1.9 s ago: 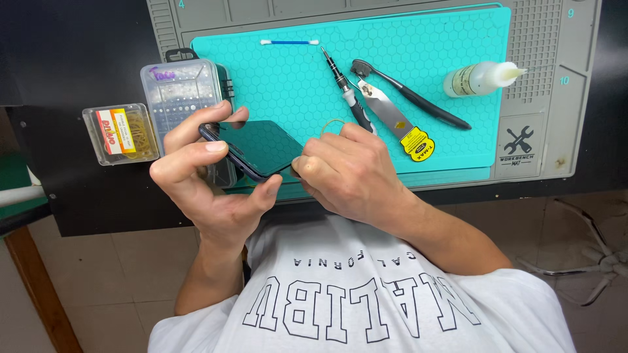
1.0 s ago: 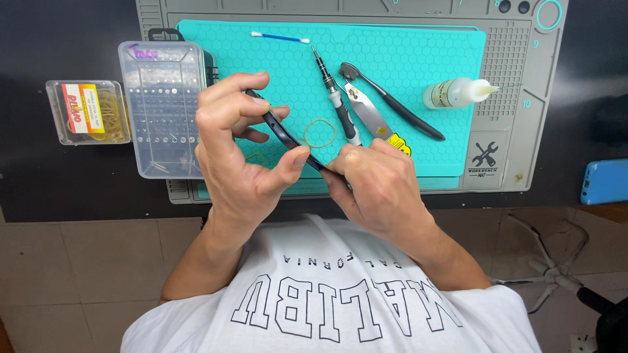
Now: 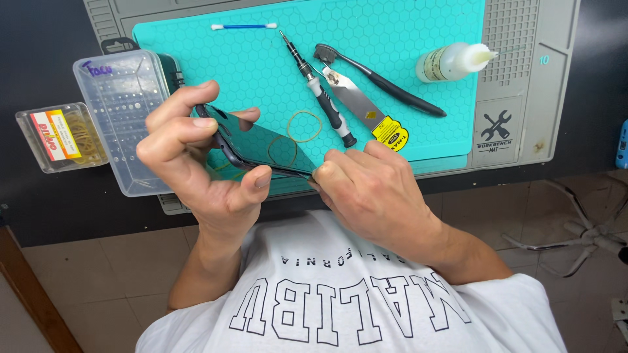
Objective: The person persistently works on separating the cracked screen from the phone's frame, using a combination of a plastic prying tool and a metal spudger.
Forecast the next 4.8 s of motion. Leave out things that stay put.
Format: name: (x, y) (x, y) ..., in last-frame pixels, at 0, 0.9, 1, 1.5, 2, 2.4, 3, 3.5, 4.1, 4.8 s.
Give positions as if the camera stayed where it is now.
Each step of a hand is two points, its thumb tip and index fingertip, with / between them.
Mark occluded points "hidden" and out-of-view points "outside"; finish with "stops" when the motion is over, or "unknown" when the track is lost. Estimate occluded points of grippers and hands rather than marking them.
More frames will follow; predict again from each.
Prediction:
black smartphone with cracked screen: (257, 145) (255, 138) (257, 142) (255, 144) (257, 156) (239, 172) (226, 161) (230, 155) (224, 157) (220, 158)
thin dark plastic prying card: hidden hidden hidden (325, 189) (319, 212) (308, 214) (297, 206) (302, 199) (298, 201) (294, 203)
needle-tip squeeze bottle: (449, 62) (449, 62) (449, 62) (449, 62) (449, 62) (449, 62) (449, 62) (415, 120) (384, 172) (381, 176)
left hand: (263, 179)/(201, 131) (295, 172)/(207, 122) (296, 174)/(209, 127) (274, 181)/(191, 128) (237, 208)/(174, 111) (238, 224)/(190, 128) (223, 210)/(167, 110) (230, 205)/(185, 115) (224, 211)/(171, 114) (223, 213)/(160, 114)
right hand: (322, 170)/(339, 190) (332, 177)/(339, 187) (332, 174)/(344, 189) (300, 198)/(334, 185) (333, 197)/(333, 192) (332, 192)/(318, 196) (445, 106)/(490, 81) (401, 163)/(442, 74) (394, 211)/(389, 148) (390, 211)/(385, 151)

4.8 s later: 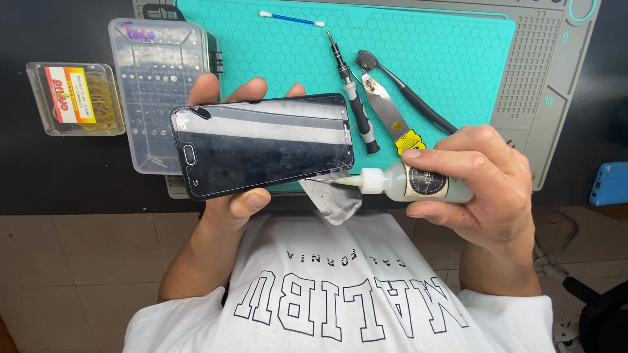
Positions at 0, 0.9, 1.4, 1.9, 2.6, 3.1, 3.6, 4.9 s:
black smartphone with cracked screen: (263, 144) (259, 147) (256, 152) (263, 160) (258, 153) (258, 148) (264, 149) (262, 160)
thin dark plastic prying card: (332, 198) (338, 180) (321, 176) (326, 178) hidden hidden hidden (331, 199)
needle-tip squeeze bottle: (417, 182) (468, 94) (474, 63) (468, 67) stops
left hand: (259, 201)/(209, 90) (273, 193)/(216, 105) (295, 179)/(223, 106) (305, 186)/(244, 119) (292, 193)/(250, 115) (293, 188)/(251, 112) (299, 190)/(252, 107) (290, 195)/(242, 117)
right hand: (416, 217)/(415, 160) (453, 117)/(496, 65) (452, 85)/(512, 64) (486, 195)/(522, 161) (305, 178)/(341, 191) (302, 183)/(341, 188) (298, 186)/(341, 191) (312, 193)/(325, 190)

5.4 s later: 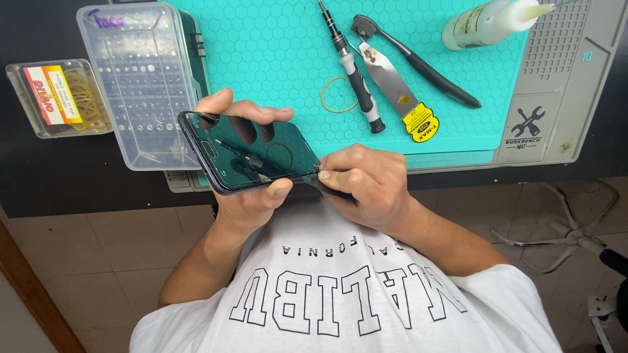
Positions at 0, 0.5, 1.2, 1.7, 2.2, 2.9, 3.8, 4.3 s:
black smartphone with cracked screen: (251, 151) (256, 157) (253, 156) (247, 132) (258, 131) (277, 159) (288, 156) (299, 158)
thin dark plastic prying card: (331, 187) (329, 190) (326, 194) (309, 225) (322, 220) (374, 173) (389, 150) (386, 163)
left hand: (283, 188)/(228, 105) (291, 193)/(232, 111) (281, 199)/(223, 99) (224, 179)/(213, 51) (224, 187)/(229, 59) (298, 225)/(225, 155) (297, 261)/(227, 158) (312, 190)/(270, 102)
right hand: (319, 179)/(330, 183) (315, 182)/(331, 187) (313, 184)/(320, 187) (331, 207)/(342, 208) (323, 192)/(369, 142) (360, 211)/(368, 123) (379, 147)/(372, 161) (356, 158)/(353, 177)

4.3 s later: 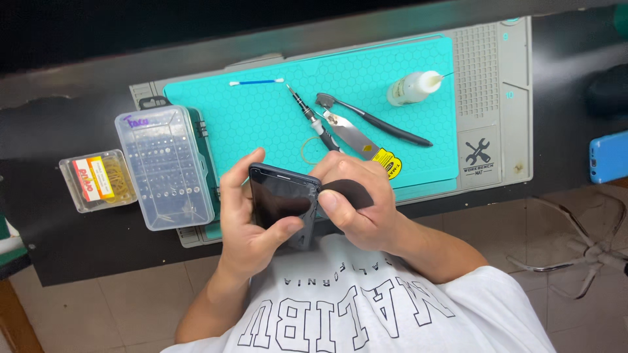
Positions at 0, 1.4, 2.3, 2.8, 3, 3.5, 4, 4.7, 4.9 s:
black smartphone with cracked screen: (285, 201) (278, 224) (280, 195) (282, 193) (284, 194) (287, 195) (291, 194) (296, 195) (296, 195)
thin dark plastic prying card: (346, 195) (332, 225) (331, 183) (337, 178) (335, 177) (331, 178) (327, 178) (334, 183) (333, 181)
left hand: (297, 227)/(258, 161) (316, 214)/(241, 220) (305, 205)/(241, 177) (316, 206)/(252, 173) (316, 205)/(258, 170) (318, 207)/(265, 170) (319, 208)/(276, 167) (319, 211)/(288, 166) (319, 214)/(290, 167)
right hand: (321, 194)/(325, 210) (306, 222)/(318, 228) (322, 182)/(316, 196) (327, 182)/(319, 191) (326, 181)/(321, 191) (322, 181)/(323, 194) (324, 178)/(341, 192) (324, 181)/(350, 193) (323, 179)/(346, 191)

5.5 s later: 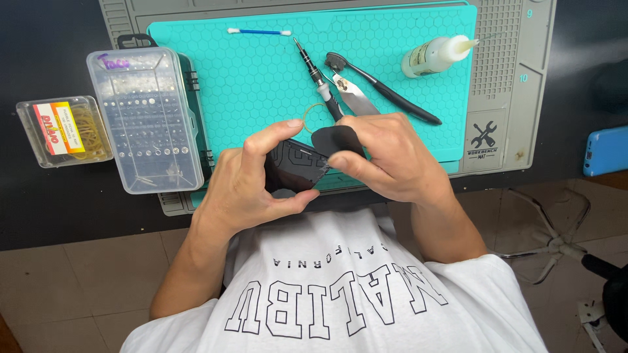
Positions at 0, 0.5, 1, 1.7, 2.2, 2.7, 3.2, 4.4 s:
black smartphone with cracked screen: (296, 165) (301, 167) (303, 165) (302, 150) (274, 149) (248, 154) (228, 142) (196, 135)
thin dark plastic prying card: (337, 142) (341, 151) (349, 141) (397, 87) (379, 122) (355, 156) (324, 202) (285, 221)
needle-tip squeeze bottle: (435, 56) (435, 56) (435, 56) (435, 56) (435, 56) (435, 56) (434, 59) (400, 203)
left hand: (313, 193)/(295, 131) (314, 198)/(303, 132) (323, 211)/(287, 118) (211, 177)/(238, 120) (310, 205)/(248, 105) (218, 232)/(217, 114) (136, 177)/(246, 107) (91, 140)/(238, 103)
right hand: (330, 152)/(351, 163) (334, 152)/(352, 168) (334, 203)/(324, 129) (359, 156)/(353, 101) (331, 168)/(319, 122) (396, 152)/(403, 158) (417, 81)/(446, 63) (427, 232)/(411, 178)

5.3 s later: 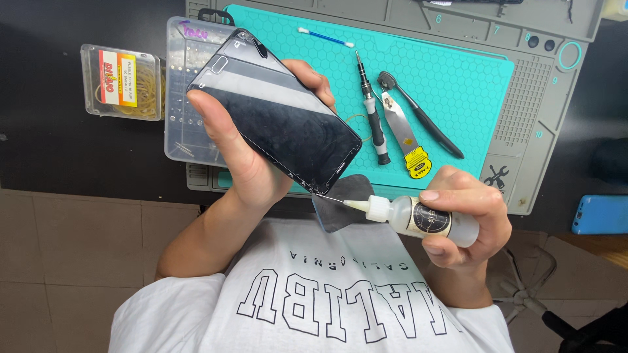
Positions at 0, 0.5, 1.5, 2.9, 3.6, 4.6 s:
black smartphone with cracked screen: (276, 114) (274, 113) (276, 113) (289, 149) (275, 172) (279, 189)
thin dark plastic prying card: (343, 202) (338, 207) (340, 205) (385, 169) (377, 189) (373, 192)
needle-tip squeeze bottle: (426, 218) (434, 219) (440, 211) (494, 103) stops
left hand: (189, 106)/(313, 92) (185, 101)/(313, 92) (192, 107)/(316, 93) (314, 172)/(290, 117) (280, 193)/(276, 145) (285, 209)/(285, 163)
right hand: (431, 246)/(431, 199) (447, 245)/(443, 200) (451, 239)/(448, 197) (459, 119)/(506, 91) (357, 200)/(350, 230) (356, 197)/(358, 217)

